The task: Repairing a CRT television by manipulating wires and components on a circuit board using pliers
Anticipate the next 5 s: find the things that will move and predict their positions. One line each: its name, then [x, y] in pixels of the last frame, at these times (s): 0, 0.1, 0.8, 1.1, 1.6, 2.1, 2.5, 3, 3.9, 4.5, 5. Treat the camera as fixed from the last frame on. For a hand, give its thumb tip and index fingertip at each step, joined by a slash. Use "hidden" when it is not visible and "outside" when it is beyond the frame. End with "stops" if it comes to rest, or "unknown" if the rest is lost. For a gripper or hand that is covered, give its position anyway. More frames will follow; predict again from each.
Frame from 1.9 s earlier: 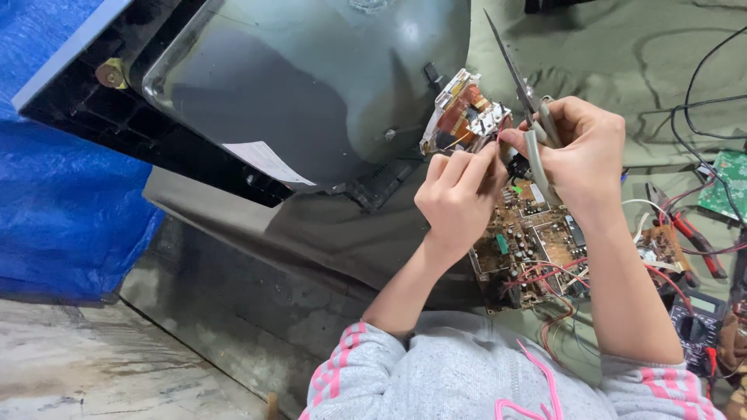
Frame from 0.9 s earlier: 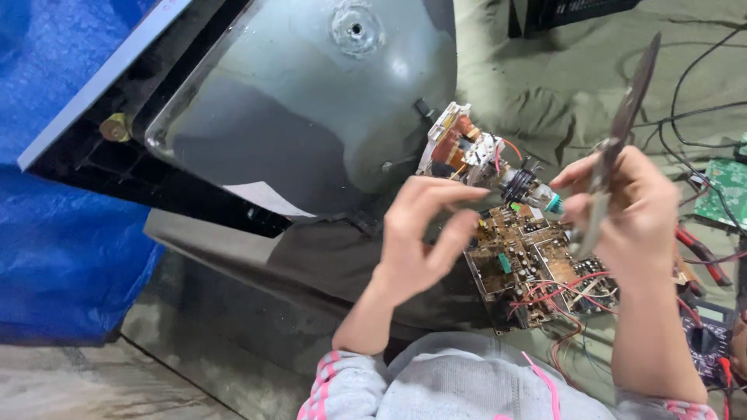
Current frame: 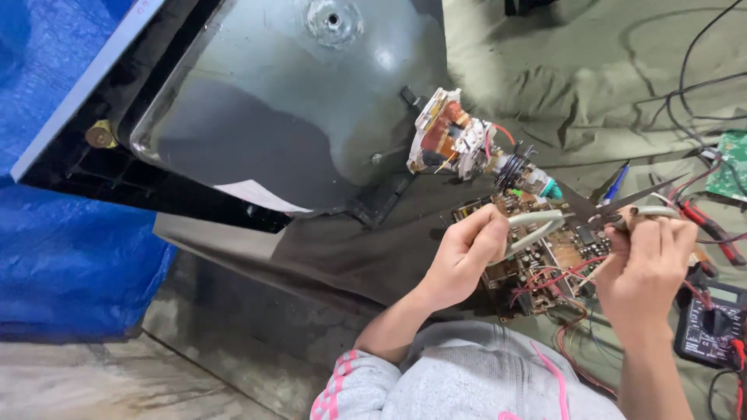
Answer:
large scissors with grey loop handles: [598, 217] [582, 222] [574, 245] [572, 256] [572, 253] [552, 238] [570, 185] [551, 153] [537, 144] [536, 138] [531, 138]
short red yoke wire: [503, 131] [503, 131] [503, 131] [503, 131] [503, 131] [515, 122] [519, 102] [503, 102] [495, 112] [499, 108] [501, 105]
left hand: [501, 222]/[492, 251] [503, 224]/[492, 252] [516, 246]/[504, 268] [496, 256]/[519, 278] [462, 153]/[503, 122] [509, 117]/[516, 112] [534, 95]/[535, 91] [525, 110]/[518, 99] [510, 116]/[508, 107] [518, 133]/[511, 98] [520, 116]/[505, 103]
right hand: [629, 227]/[625, 227] [599, 228]/[628, 225] [560, 246]/[579, 200] [551, 269]/[574, 208] [552, 273]/[558, 244] [536, 259]/[560, 161] [553, 211]/[575, 101] [537, 181]/[523, 90] [529, 175]/[501, 92] [533, 166]/[503, 93] [527, 166]/[504, 96]

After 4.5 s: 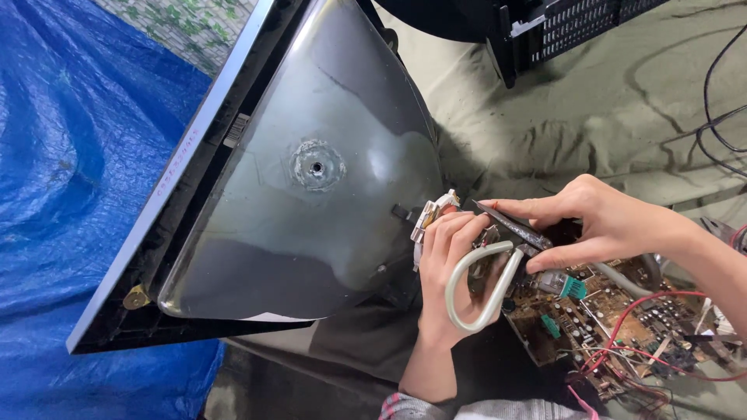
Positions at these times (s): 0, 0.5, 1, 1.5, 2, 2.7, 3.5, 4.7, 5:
short red yoke wire: [486, 215] [484, 214] [496, 212] [491, 209] [491, 212] [486, 213] [494, 212] [504, 216] [505, 214]
left hand: [503, 253]/[488, 219] [498, 241]/[485, 221] [490, 233]/[492, 217] [495, 219]/[492, 216] [497, 233]/[492, 219] [496, 234]/[488, 223] [495, 229]/[492, 222] [497, 229]/[497, 222] [496, 220]/[494, 219]
right hand: [532, 274]/[484, 204] [528, 268]/[488, 203] [533, 266]/[489, 195] [529, 274]/[491, 191] [525, 270]/[486, 199] [525, 263]/[491, 202] [520, 262]/[491, 196] [517, 263]/[497, 200] [520, 255]/[502, 190]

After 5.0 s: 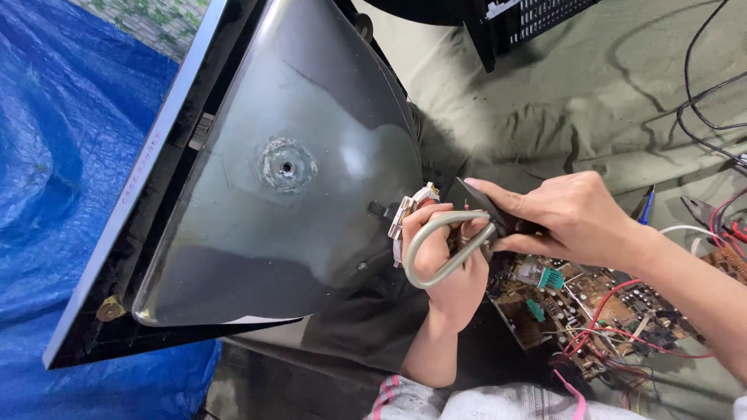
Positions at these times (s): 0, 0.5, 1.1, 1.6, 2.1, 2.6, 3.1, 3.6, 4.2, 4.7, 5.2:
large scissors with grey loop handles: [500, 224] [537, 229] [501, 242] [494, 240] [493, 237] [496, 234] [495, 229] [496, 227] [557, 228] [525, 273] [506, 260]
short red yoke wire: [473, 211] [476, 209] [461, 221] [455, 223] [460, 220] [463, 221] [464, 215] [464, 212] [470, 222] [453, 231] [451, 227]
left hand: [468, 216]/[466, 214] [464, 222]/[462, 216] [455, 234]/[459, 225] [454, 246]/[457, 227] [465, 235]/[464, 226] [466, 232]/[465, 227] [458, 230]/[464, 224] [455, 232]/[465, 223] [465, 229]/[459, 223] [453, 235]/[450, 233] [451, 233]/[447, 229]
right hand: [495, 248]/[475, 183] [530, 241]/[494, 175] [500, 264]/[471, 194] [493, 261]/[459, 194] [494, 256]/[463, 195] [493, 257]/[461, 195] [496, 253]/[465, 196] [497, 250]/[467, 195] [547, 224]/[496, 173] [517, 264]/[459, 230] [501, 269]/[464, 226]

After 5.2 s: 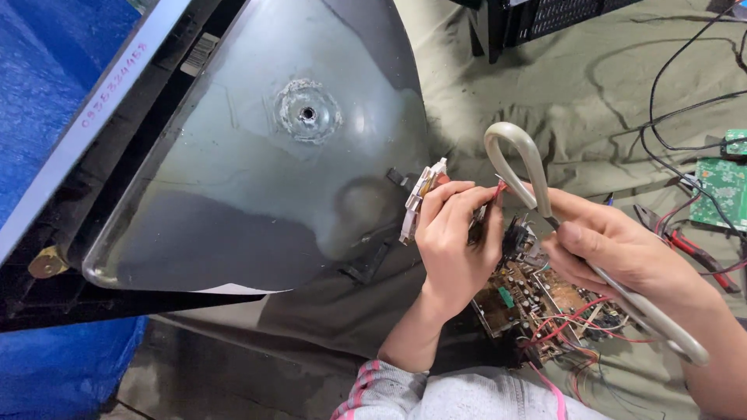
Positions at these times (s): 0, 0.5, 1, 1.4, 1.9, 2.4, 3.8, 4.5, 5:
large scissors with grey loop handles: [558, 228] [541, 236] [536, 228] [538, 234] [531, 232] [537, 232] [529, 227] [524, 224] [516, 220]
left hand: [496, 198]/[495, 193] [502, 205]/[495, 189] [506, 204]/[494, 190] [505, 205]/[497, 190] [499, 200]/[495, 192] [502, 201]/[495, 192] [499, 202]/[494, 192] [509, 222]/[502, 201] [493, 211]/[494, 201]
right hand: [562, 234]/[505, 195] [526, 261]/[511, 170] [526, 252]/[504, 175] [531, 263]/[507, 174] [523, 260]/[510, 180] [529, 262]/[512, 182] [521, 253]/[505, 179] [517, 251]/[499, 182] [509, 249]/[497, 189]

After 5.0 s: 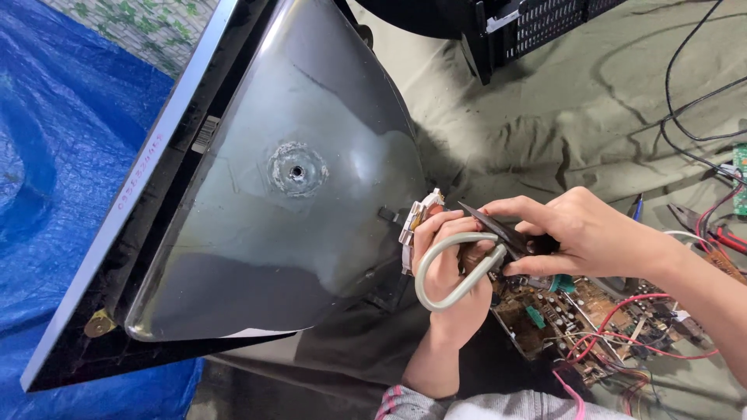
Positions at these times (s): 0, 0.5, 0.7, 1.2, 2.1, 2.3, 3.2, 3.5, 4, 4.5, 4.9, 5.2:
large scissors with grey loop handles: [511, 243] [512, 243] [514, 242] [512, 240] [509, 231] [533, 239] [521, 248] [519, 245] [516, 243] stops
left hand: [479, 238]/[478, 228] [483, 235]/[480, 228] [484, 236]/[483, 227] [481, 234]/[485, 228] [478, 219]/[490, 225] [484, 231]/[496, 219] [485, 233]/[488, 227] [478, 235]/[485, 233] [489, 246]/[487, 232] [487, 234]/[482, 233] [479, 237]/[483, 234] [479, 236]/[484, 232]
right hand: [508, 272]/[487, 213] [508, 273]/[479, 203] [509, 273]/[481, 207] [508, 271]/[489, 211] [504, 260]/[493, 209] [527, 273]/[501, 186] [518, 276]/[486, 209] [516, 273]/[487, 208] [513, 271]/[482, 208] [513, 274]/[488, 214] stops

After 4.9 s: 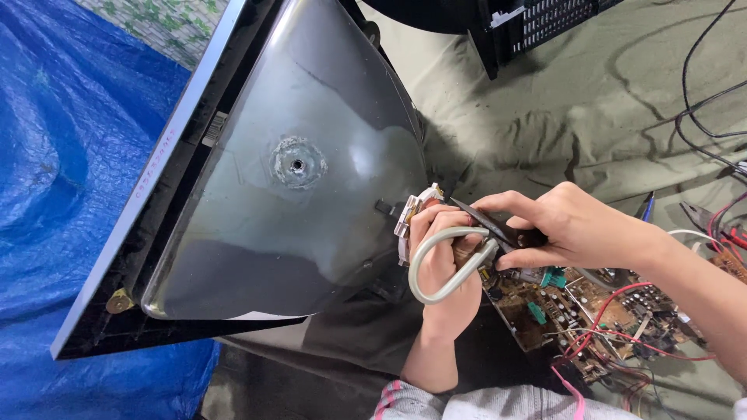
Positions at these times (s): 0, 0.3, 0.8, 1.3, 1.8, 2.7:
large scissors with grey loop handles: [502, 237] [500, 236] [500, 235] [500, 234] [529, 252] [521, 240]
short red yoke wire: [470, 218] [469, 217] [469, 217] [469, 215] [468, 213] [455, 217]
left hand: [466, 229]/[469, 226] [465, 228]/[470, 225] [466, 229]/[469, 224] [472, 223]/[477, 221] [467, 222]/[470, 218] [449, 225]/[459, 224]
right hand: [500, 265]/[479, 208] [499, 265]/[479, 207] [499, 266]/[480, 208] [500, 267]/[478, 205] [526, 285]/[498, 208] [524, 265]/[472, 211]

